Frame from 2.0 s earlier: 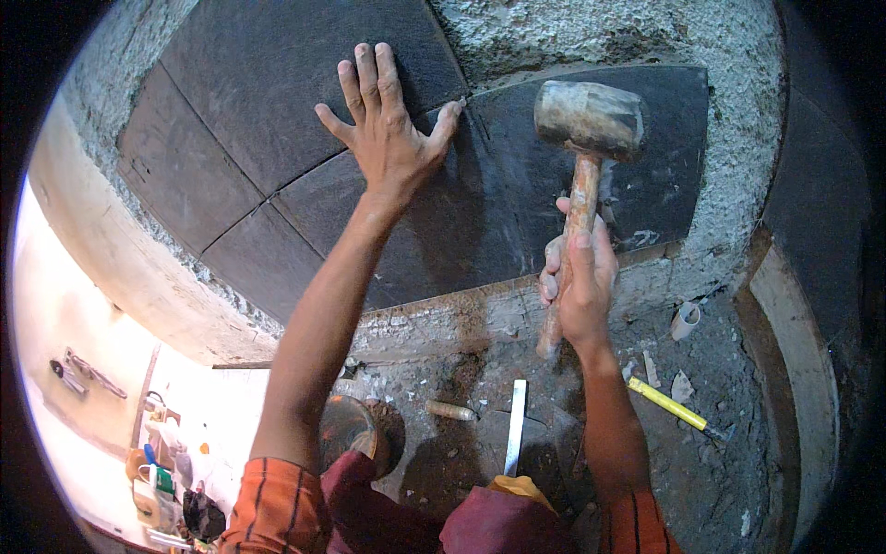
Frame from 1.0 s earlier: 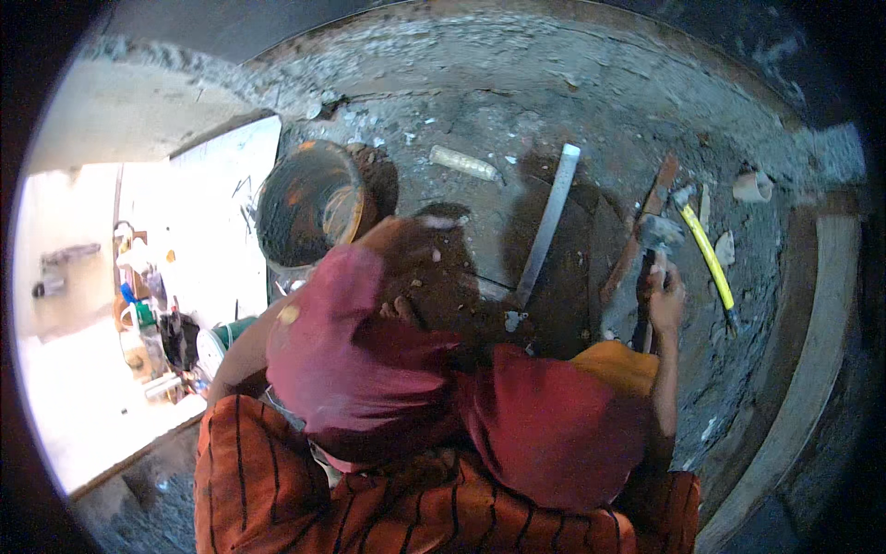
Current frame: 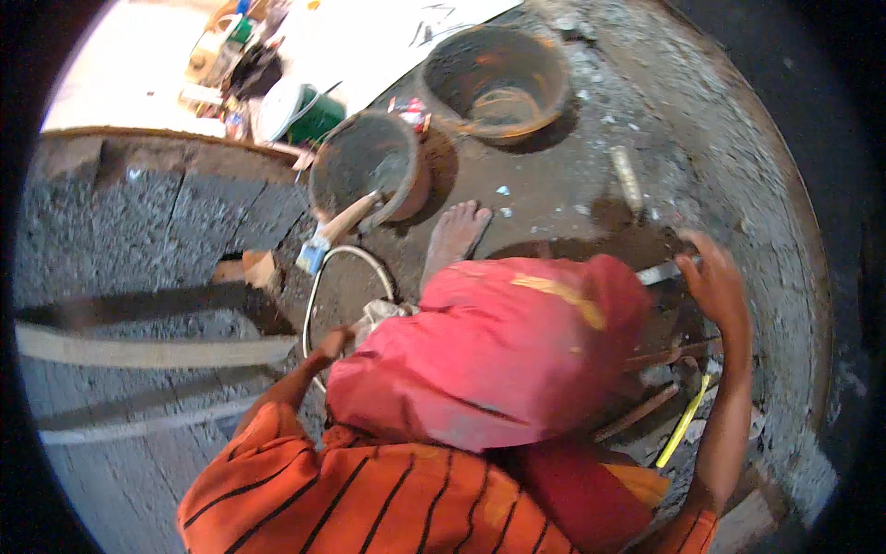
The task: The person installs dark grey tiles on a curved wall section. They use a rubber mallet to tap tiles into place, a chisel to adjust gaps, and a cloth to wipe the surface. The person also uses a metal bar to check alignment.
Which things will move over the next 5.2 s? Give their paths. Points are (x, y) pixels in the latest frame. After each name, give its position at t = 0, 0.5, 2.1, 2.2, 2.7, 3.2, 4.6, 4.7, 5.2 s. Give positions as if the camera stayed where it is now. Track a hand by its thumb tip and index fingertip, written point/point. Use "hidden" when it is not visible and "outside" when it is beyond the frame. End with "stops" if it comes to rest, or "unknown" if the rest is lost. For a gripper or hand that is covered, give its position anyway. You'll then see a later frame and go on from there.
stained off-white cloth: (377, 321) (370, 430) hidden hidden hidden (833, 401) (811, 276) (821, 312) (834, 353)
left hand: (352, 339)/(359, 331) (163, 325)/(201, 279) unknown
right hand: (682, 260)/(685, 236) (554, 287)/(545, 204) unknown

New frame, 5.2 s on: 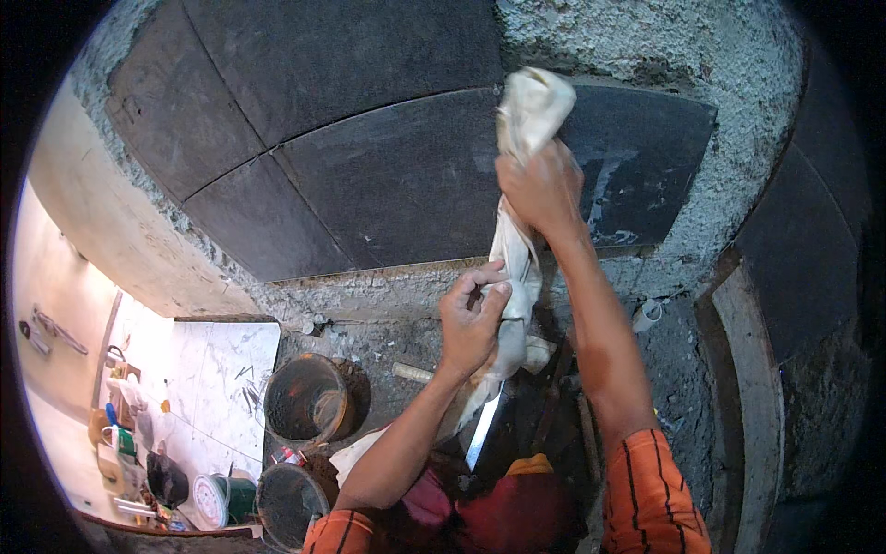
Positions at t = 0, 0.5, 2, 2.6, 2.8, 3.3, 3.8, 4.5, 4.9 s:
stained off-white cloth: (516, 284) (525, 286) (572, 285) (509, 323) (506, 305) (499, 328) (383, 287) (373, 348) (399, 373)
left hand: (503, 285)/(503, 282) (511, 286)/(512, 282) (551, 299)/(553, 290) (470, 315)/(476, 315) (482, 287)/(483, 287) (469, 309)/(471, 306) (406, 306)/(402, 297) (399, 301)/(398, 294) (442, 317)/(433, 307)
right hand: (509, 159)/(521, 144) (512, 138)/(524, 126) (598, 136)/(606, 116) (529, 240)/(550, 230) (488, 160)/(513, 157) (484, 235)/(505, 221) (343, 178)/(370, 153) (330, 226)/(331, 206) (392, 264)/(384, 253)

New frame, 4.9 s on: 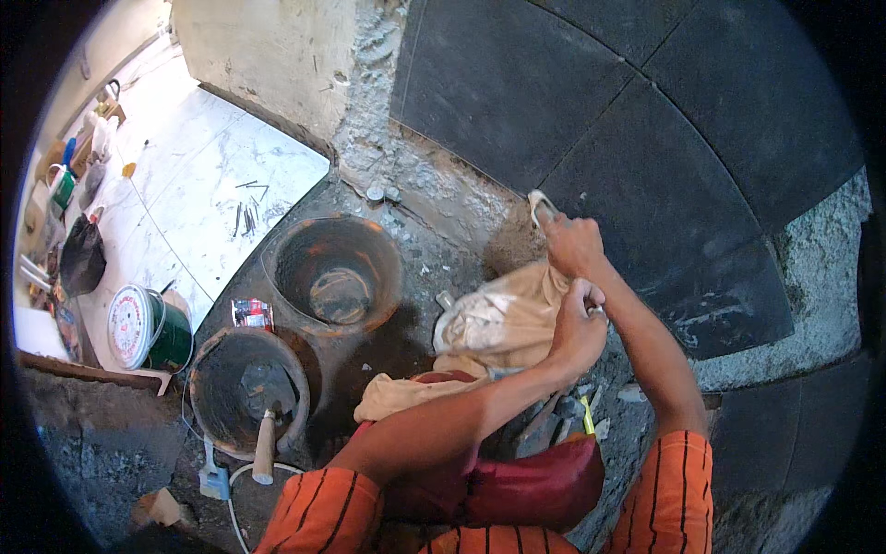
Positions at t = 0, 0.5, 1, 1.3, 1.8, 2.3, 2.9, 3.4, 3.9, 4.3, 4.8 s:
stained off-white cloth: (498, 321) (538, 303) (587, 234) (592, 218) (581, 166) (593, 158) (609, 184) (619, 192) (547, 349) (539, 296) outside
left hand: (599, 312)/(602, 300) (614, 322)/(618, 303) (622, 321)/(608, 283) (615, 325)/(608, 290) (600, 302)/(589, 266) (600, 297)/(583, 256) (514, 224)/(504, 216) (571, 115)/(547, 78) (530, 295)/(519, 245) (526, 209)/(510, 141) unknown
right hand: (557, 222)/(557, 207) (599, 204)/(599, 192) (691, 90)/(680, 71) (682, 63)/(677, 38) outside unknown

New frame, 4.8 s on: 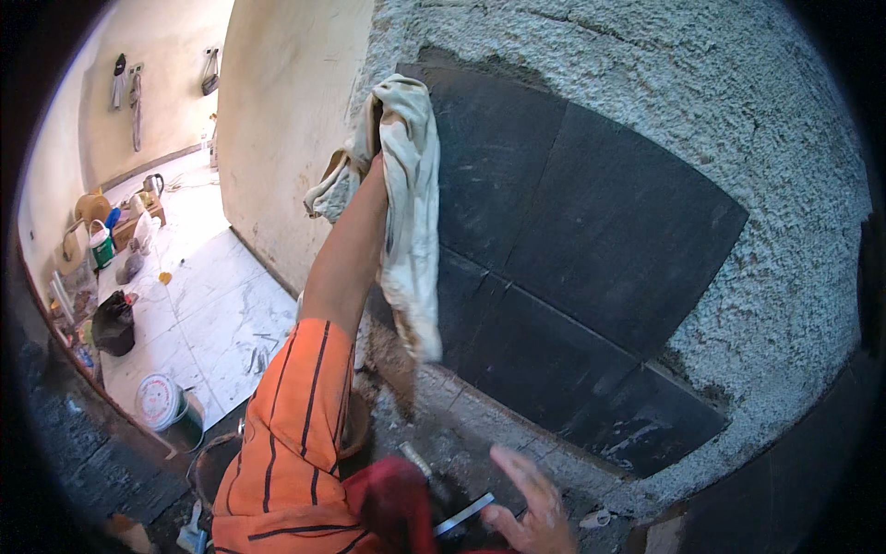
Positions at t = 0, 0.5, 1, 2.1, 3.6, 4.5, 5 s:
stained off-white cloth: (404, 208) (417, 158) (378, 295) (455, 197) (447, 514) (533, 268) (530, 314)
left hand: (423, 114)/(407, 94) (494, 153)/(481, 127) (447, 268)/(440, 242) (462, 172)/(457, 152) (476, 476)/(488, 457) (579, 341)/(581, 312) (581, 389)/(586, 360)
right hand: (484, 504)/(501, 451) (468, 525)/(467, 503) (447, 503)/(449, 487) (474, 113)/(494, 78) (498, 401)/(499, 399) (546, 185)/(545, 156) (558, 242)/(543, 218)

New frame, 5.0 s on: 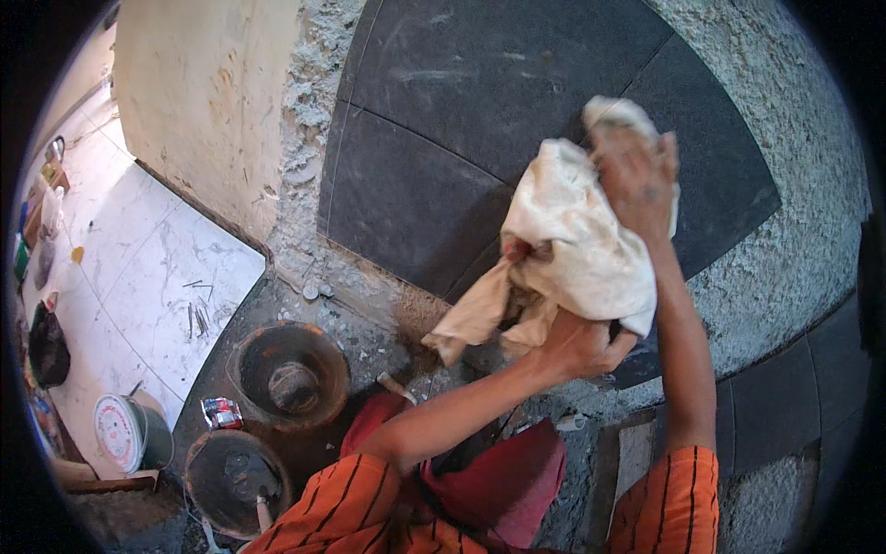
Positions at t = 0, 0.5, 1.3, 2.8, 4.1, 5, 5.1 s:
stained off-white cloth: (570, 249) (622, 214) (548, 194) (539, 452) (465, 348) (445, 475) (458, 493)
left hand: (626, 335)/(629, 305) (676, 302)/(681, 267) (644, 297)/(628, 258) (446, 369)/(458, 370) (471, 153)/(451, 111) (493, 387)/(480, 361) (571, 334)/(579, 302)
right hand: (606, 169)/(594, 138) (660, 96)/(660, 57) (564, 90)/(539, 59) (668, 460)/(675, 451) (609, 478)/(601, 473) (565, 527)/(561, 515) (556, 530)/(555, 513)

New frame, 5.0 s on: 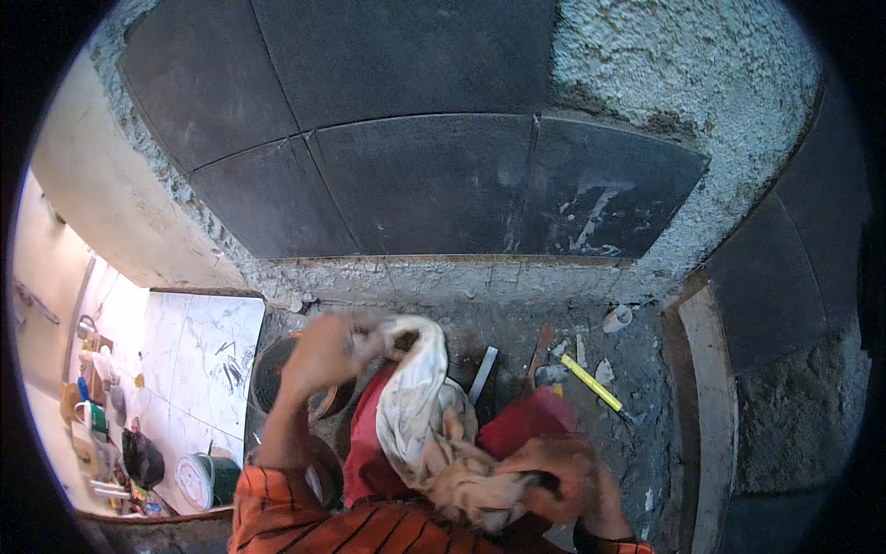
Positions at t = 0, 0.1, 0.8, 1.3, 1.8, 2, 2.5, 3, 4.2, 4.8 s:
stained off-white cloth: (432, 429) (447, 447) (432, 453) stops
left hand: (379, 322)/(370, 300) (366, 229)/(336, 193) (511, 5)/outside (475, 54)/outside (444, 119)/(426, 67) (427, 126)/(410, 74) (407, 130)/(386, 81) stops
right hand: (522, 486)/(517, 468) (517, 488)/(509, 464) (572, 494)/(559, 479) (539, 483)/(533, 471) (504, 465)/(500, 449) (509, 381)/(508, 354) (567, 202)/(572, 160) (480, 289)/(461, 251) (536, 187)/(551, 140) (516, 227)/(513, 185)

